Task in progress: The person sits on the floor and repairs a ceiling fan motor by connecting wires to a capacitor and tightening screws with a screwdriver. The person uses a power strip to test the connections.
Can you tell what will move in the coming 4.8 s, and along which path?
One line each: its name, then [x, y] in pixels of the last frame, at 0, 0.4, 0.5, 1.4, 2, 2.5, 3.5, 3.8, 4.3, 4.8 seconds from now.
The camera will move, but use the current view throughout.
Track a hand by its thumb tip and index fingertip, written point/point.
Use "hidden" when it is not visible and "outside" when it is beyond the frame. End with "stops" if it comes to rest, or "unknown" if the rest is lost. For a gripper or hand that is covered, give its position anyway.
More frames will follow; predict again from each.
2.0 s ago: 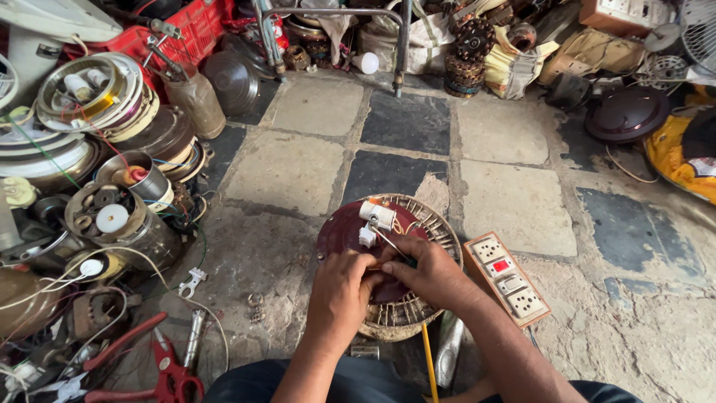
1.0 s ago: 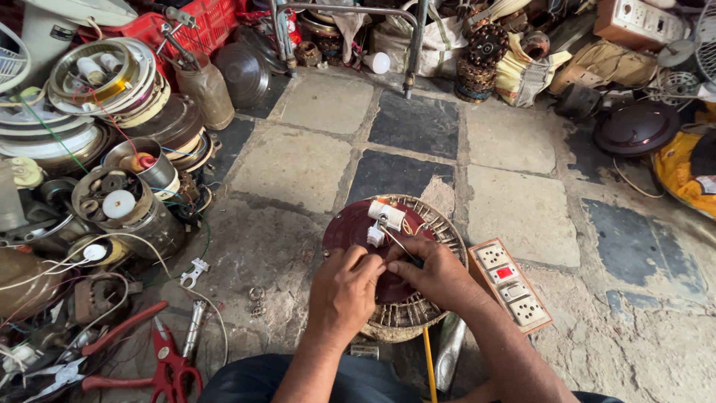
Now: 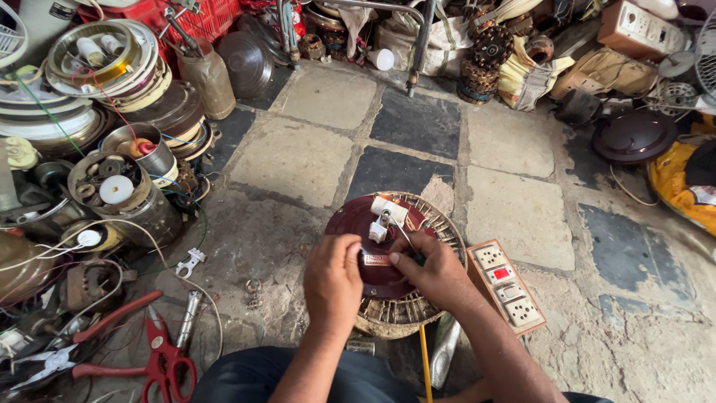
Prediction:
green-handled screwdriver: [413, 249] [417, 251] [415, 252] [415, 252] [413, 252] [408, 250] [396, 249] [402, 252] [405, 249] [402, 242]
maroon ceiling fan motor with white capacitor: [380, 246] [380, 246] [380, 246] [380, 246] [380, 246] [371, 247] [368, 250] [367, 254] [373, 255] [372, 253]
left hand: [360, 244]/[357, 238] [375, 249]/[372, 241] [377, 250]/[371, 246] [378, 257]/[382, 254] [381, 252]/[376, 256] [356, 246]/[355, 199] [353, 248]/[364, 205] [359, 258]/[364, 216] [358, 254]/[356, 226] [357, 250]/[356, 223]

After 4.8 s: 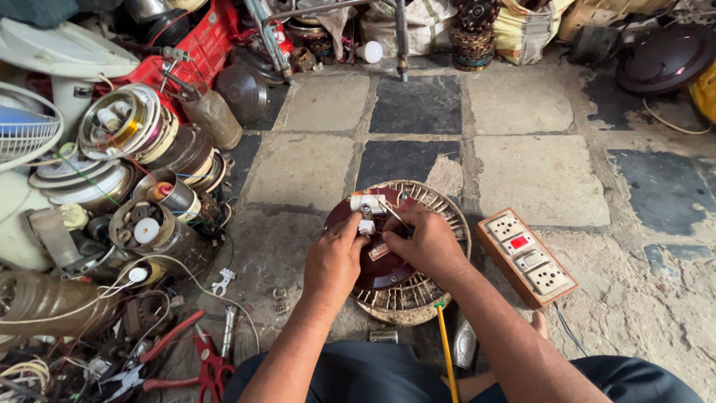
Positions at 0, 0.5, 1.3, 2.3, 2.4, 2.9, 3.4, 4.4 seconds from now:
green-handled screwdriver: [403, 223] [417, 233] [438, 242] [434, 237] [431, 227] [401, 217] [403, 217] [426, 251]
left hand: [363, 238]/[358, 213] [370, 237]/[364, 211] [377, 232]/[366, 202] [402, 238]/[359, 196] [398, 237]/[357, 195] [383, 239]/[359, 196] [380, 239]/[358, 195] [386, 234]/[355, 194]
right hand: [388, 238]/[390, 230] [417, 247]/[411, 212] [435, 262]/[440, 238] [428, 252]/[429, 224] [417, 244]/[422, 217] [390, 226]/[397, 217] [392, 226]/[397, 217] [422, 261]/[419, 237]

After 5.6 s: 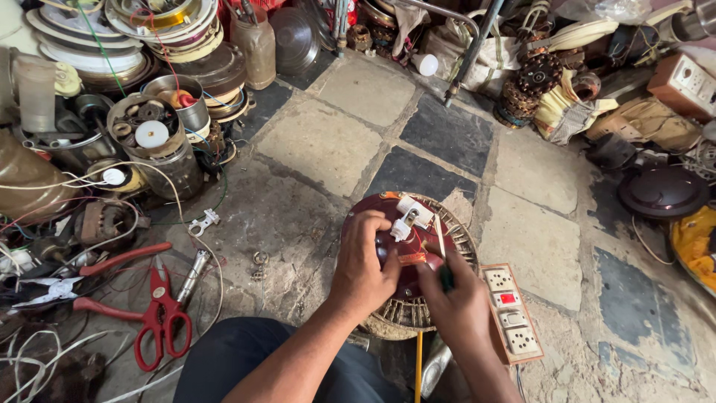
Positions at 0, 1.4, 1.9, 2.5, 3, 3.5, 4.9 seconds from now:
green-handled screwdriver: [444, 261] [414, 250] [416, 249] [415, 295] [418, 287] [421, 289] [424, 288]
right hand: [426, 269]/[429, 255] [398, 251]/[401, 242] [406, 254]/[413, 240] [411, 300]/[413, 275] [413, 292]/[413, 268] [417, 292]/[414, 269] [427, 294]/[423, 274]

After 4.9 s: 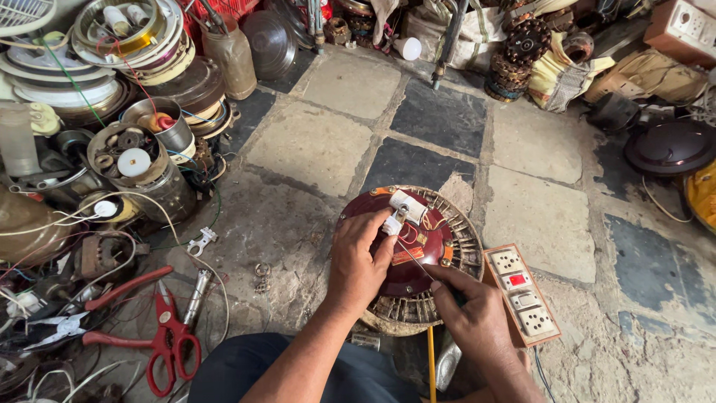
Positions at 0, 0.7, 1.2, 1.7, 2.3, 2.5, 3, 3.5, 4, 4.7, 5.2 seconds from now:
green-handled screwdriver: [434, 281] [432, 276] [432, 271] [435, 274] [431, 270] [430, 271] [429, 267] stops
right hand: [437, 286]/[431, 266] [436, 282]/[430, 262] [435, 278]/[429, 259] [436, 281]/[429, 262] [431, 278]/[428, 257] [432, 279]/[428, 258] [429, 276]/[426, 255] [432, 278]/[428, 257] [430, 277]/[426, 256] stops

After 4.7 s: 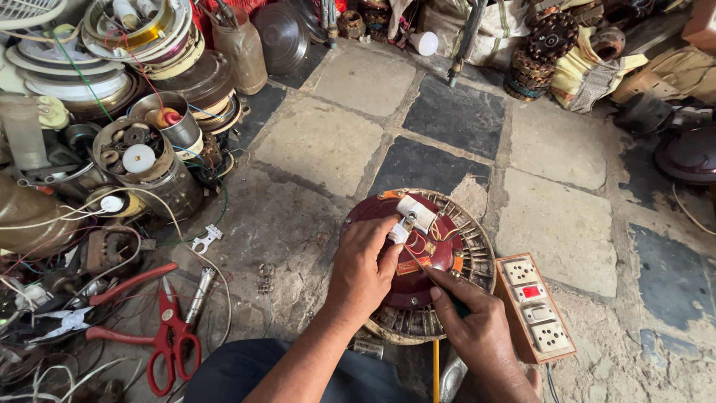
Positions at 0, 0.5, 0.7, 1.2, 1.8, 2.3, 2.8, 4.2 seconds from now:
green-handled screwdriver: [434, 282] [435, 279] [432, 278] [433, 286] [431, 283] [432, 286] [432, 284] [426, 246]
right hand: [434, 293]/[432, 269] [434, 289]/[432, 265] [431, 287]/[430, 264] [432, 296]/[430, 271] [431, 294]/[428, 269] [431, 296]/[430, 269] [431, 294]/[430, 268] [412, 252]/[421, 248]

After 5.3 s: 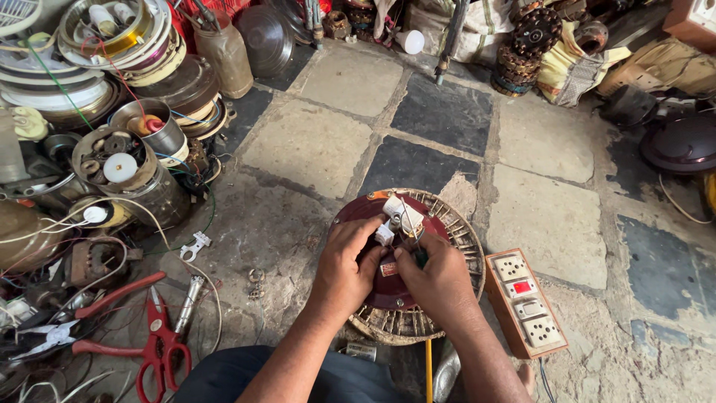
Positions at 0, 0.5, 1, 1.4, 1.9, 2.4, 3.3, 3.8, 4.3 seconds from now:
green-handled screwdriver: [416, 243] [413, 239] [429, 257] [424, 251] [417, 246] [419, 244] [427, 250] [419, 255] [416, 250]

